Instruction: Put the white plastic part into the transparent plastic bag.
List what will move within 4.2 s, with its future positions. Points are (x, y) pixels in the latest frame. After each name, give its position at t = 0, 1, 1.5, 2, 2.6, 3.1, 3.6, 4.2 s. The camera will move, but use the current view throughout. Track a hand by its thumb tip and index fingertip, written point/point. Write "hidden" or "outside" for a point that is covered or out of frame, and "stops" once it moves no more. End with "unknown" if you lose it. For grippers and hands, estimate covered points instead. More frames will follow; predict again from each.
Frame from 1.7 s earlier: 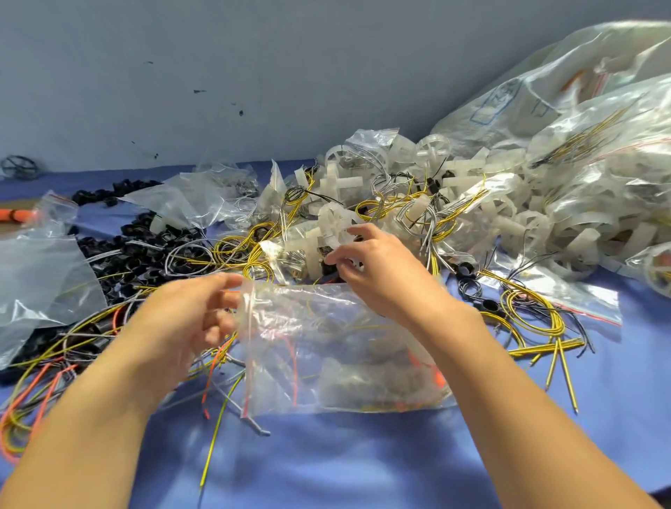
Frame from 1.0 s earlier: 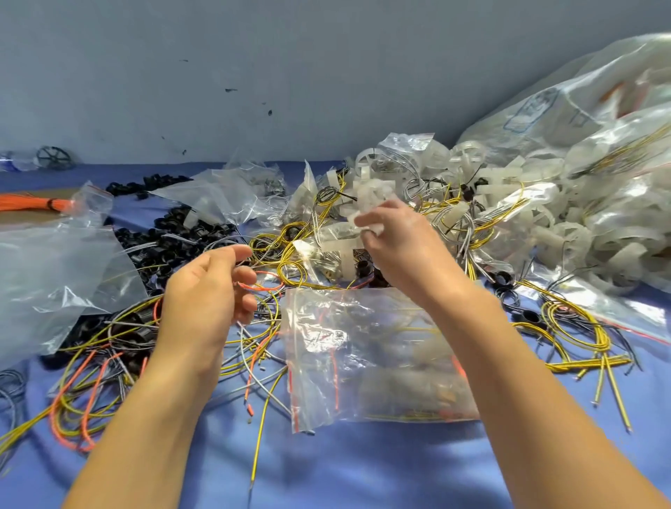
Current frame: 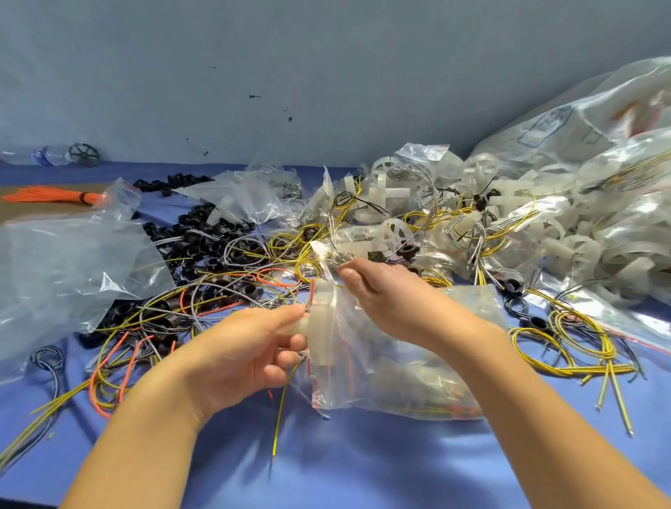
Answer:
filled clear zip bag: (398, 355) (404, 352) (399, 352) (386, 359) (398, 352) (387, 355) (387, 355) (385, 362)
white plastic spoked wheel: (318, 327) (363, 325) (396, 331) (403, 335) (410, 339) hidden hidden hidden
small black plastic ring: hidden hidden hidden hidden hidden hidden (254, 291) (289, 362)
left hand: (310, 311)/(320, 328) (346, 301)/(346, 356) (373, 335)/(375, 334) (386, 323)/(389, 328) (322, 297)/(326, 305) (250, 284)/(255, 277) (254, 293)/(252, 289) (307, 326)/(296, 359)
right hand: (342, 270)/(344, 286) (322, 253)/(324, 274) (319, 255)/(320, 275) (321, 232)/(314, 242) (464, 228)/(447, 223) (374, 263)/(362, 267) (355, 284)/(346, 293) (301, 281)/(322, 299)

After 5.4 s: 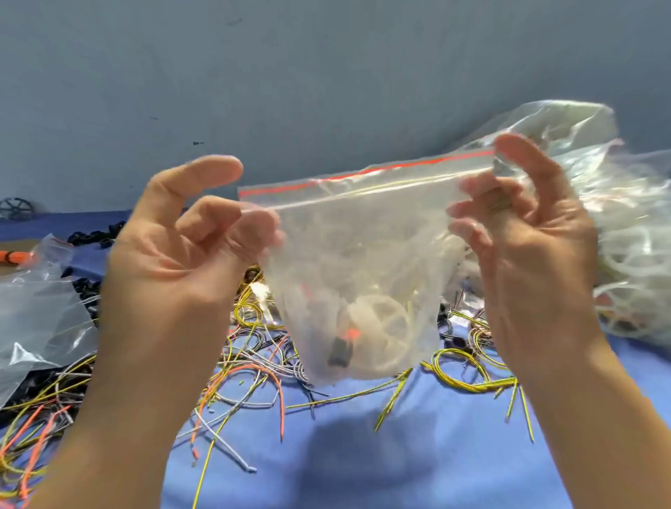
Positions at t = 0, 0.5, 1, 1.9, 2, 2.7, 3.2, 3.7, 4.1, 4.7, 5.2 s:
filled clear zip bag: (362, 271) (364, 373) (367, 383) (369, 356) (371, 356) (368, 333) (367, 335) (377, 353) (374, 355) (367, 351) (364, 342)
small black plastic ring: (341, 352) (334, 418) (331, 410) (348, 407) (349, 407) (353, 396) (353, 404) (363, 415) (360, 416) (354, 415) (349, 415)
left hand: (274, 212)/(243, 163) (277, 273)/(263, 240) (287, 277)/(298, 278) (269, 269)/(286, 265) (267, 270)/(282, 261) (289, 256)/(302, 255) (296, 259)/(296, 271) (317, 260)/(327, 269) (323, 264)/(331, 272) (314, 263)/(322, 273) (308, 264)/(318, 262)
right hand: (466, 177)/(496, 135) (435, 246)/(424, 232) (398, 270)/(388, 276) (420, 239)/(403, 233) (422, 238)/(402, 232) (435, 224)/(416, 221) (432, 218)/(417, 197) (344, 243)/(335, 245) (335, 249)/(332, 240) (347, 244)/(342, 233) (410, 214)/(404, 195)

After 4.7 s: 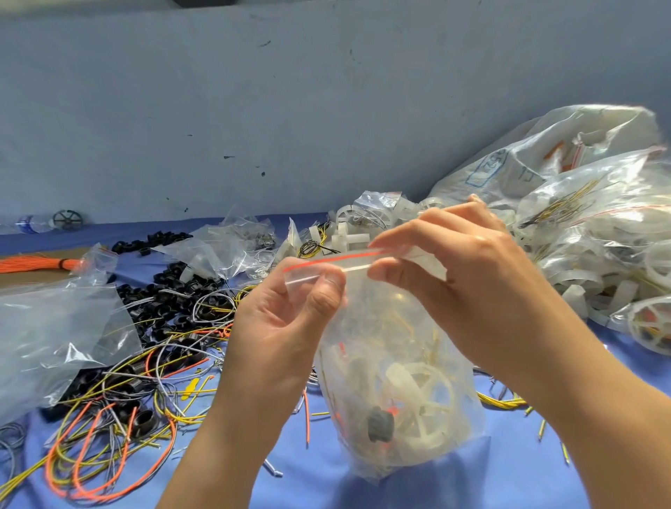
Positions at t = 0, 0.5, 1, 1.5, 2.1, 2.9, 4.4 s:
filled clear zip bag: (393, 362) (390, 354) (390, 347) (386, 348) (386, 347) (389, 349) (386, 359)
left hand: (342, 276)/(349, 285) (336, 277)/(345, 274) (329, 272)/(338, 275) (329, 272)/(336, 271) (331, 273)/(339, 270) (335, 272)/(344, 269) (356, 279)/(358, 273)
right hand: (374, 259)/(368, 247) (435, 229)/(429, 210) (463, 242)/(439, 245) (448, 239)/(427, 252) (442, 242)/(434, 255) (430, 248)/(417, 263) (386, 270)/(377, 287)

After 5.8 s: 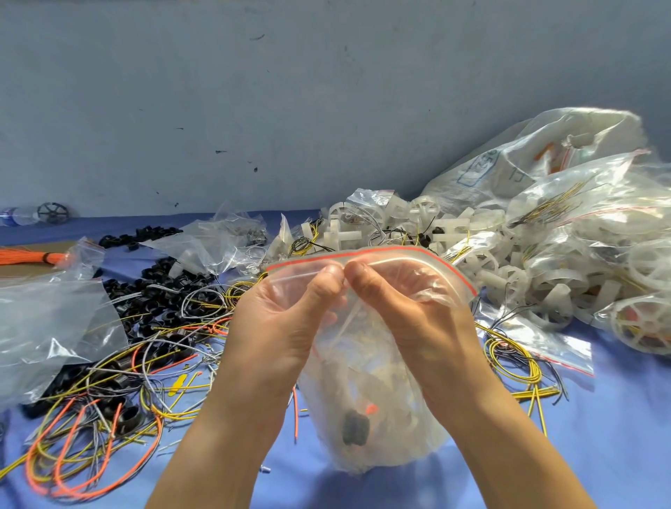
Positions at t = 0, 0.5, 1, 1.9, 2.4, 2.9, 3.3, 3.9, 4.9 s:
filled clear zip bag: (372, 362) (369, 354) (335, 323) (359, 346) (353, 348) (334, 334) (330, 330) (334, 329) (351, 276)
small black plastic ring: (355, 428) (351, 418) (303, 389) (329, 407) (330, 408) (324, 394) (319, 394) (322, 396) (358, 285)
left hand: (343, 272)/(349, 269) (310, 263)/(309, 264) (243, 237)/(258, 240) (335, 254)/(349, 254) (307, 236)/(325, 248) (241, 240)/(265, 251) (272, 239)/(280, 246) (270, 249)/(263, 262) (370, 300)/(385, 303)
right hand: (353, 267)/(343, 280) (373, 259)/(365, 271) (423, 230)/(413, 239) (337, 256)/(344, 255) (314, 249)/(322, 252) (371, 243)/(370, 248) (384, 240)/(384, 242) (431, 238)/(429, 244) (527, 251)/(524, 235)

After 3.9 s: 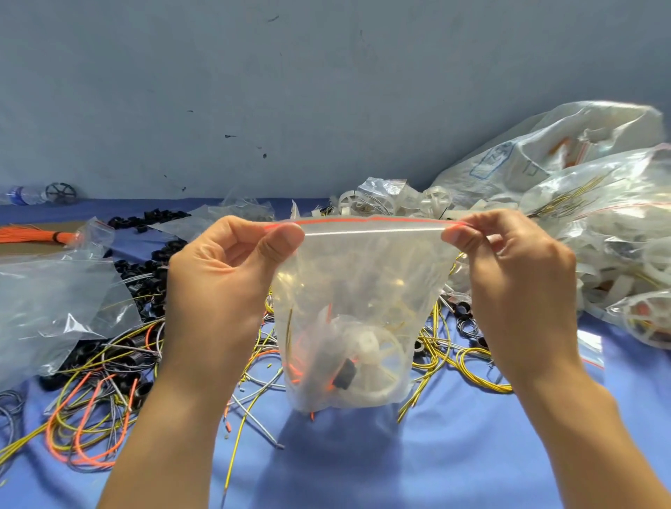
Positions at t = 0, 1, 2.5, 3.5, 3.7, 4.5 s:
filled clear zip bag: (356, 310) (369, 260) hidden hidden hidden hidden
small black plastic ring: (344, 374) (376, 269) hidden hidden hidden hidden
clear zip bag with red strip: hidden hidden hidden (47, 300) (203, 291) (460, 361)
left hand: (299, 226)/(289, 239) (387, 285)/(402, 288) (167, 289)/(171, 277) (72, 330)/(81, 313) (242, 356)/(250, 333) (420, 391)/(437, 373)
right hand: (455, 223)/(452, 229) (547, 241)/(544, 225) (280, 299)/(271, 301) (221, 299)/(209, 299) (263, 277)/(241, 310) (507, 302)/(509, 304)

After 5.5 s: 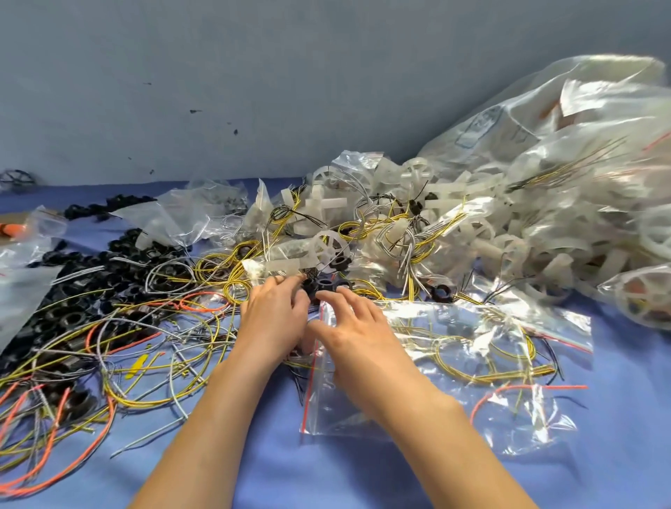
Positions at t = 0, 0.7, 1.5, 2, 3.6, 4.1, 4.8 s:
clear zip bag with red strip: (446, 378) (453, 379) (429, 388) (402, 412) (367, 399) (375, 379) (355, 392)
white plastic spoked wheel: hidden (303, 310) (265, 279) (315, 333) hidden hidden hidden
white plastic spoked wheel: (325, 252) (325, 252) (325, 252) (325, 252) (325, 252) (325, 252) (330, 221)
left hand: (299, 288)/(300, 271) (289, 298)/(306, 312) (264, 286)/(266, 287) (299, 323)/(316, 318) (309, 385)/(323, 384) (273, 271)/(289, 269) (322, 215)/(314, 230)
right hand: (338, 349)/(301, 325) (343, 323)/(336, 326) (317, 332)/(311, 334) (337, 300)/(324, 298) (326, 314)/(306, 304) (335, 313)/(320, 310) (329, 268)/(367, 205)

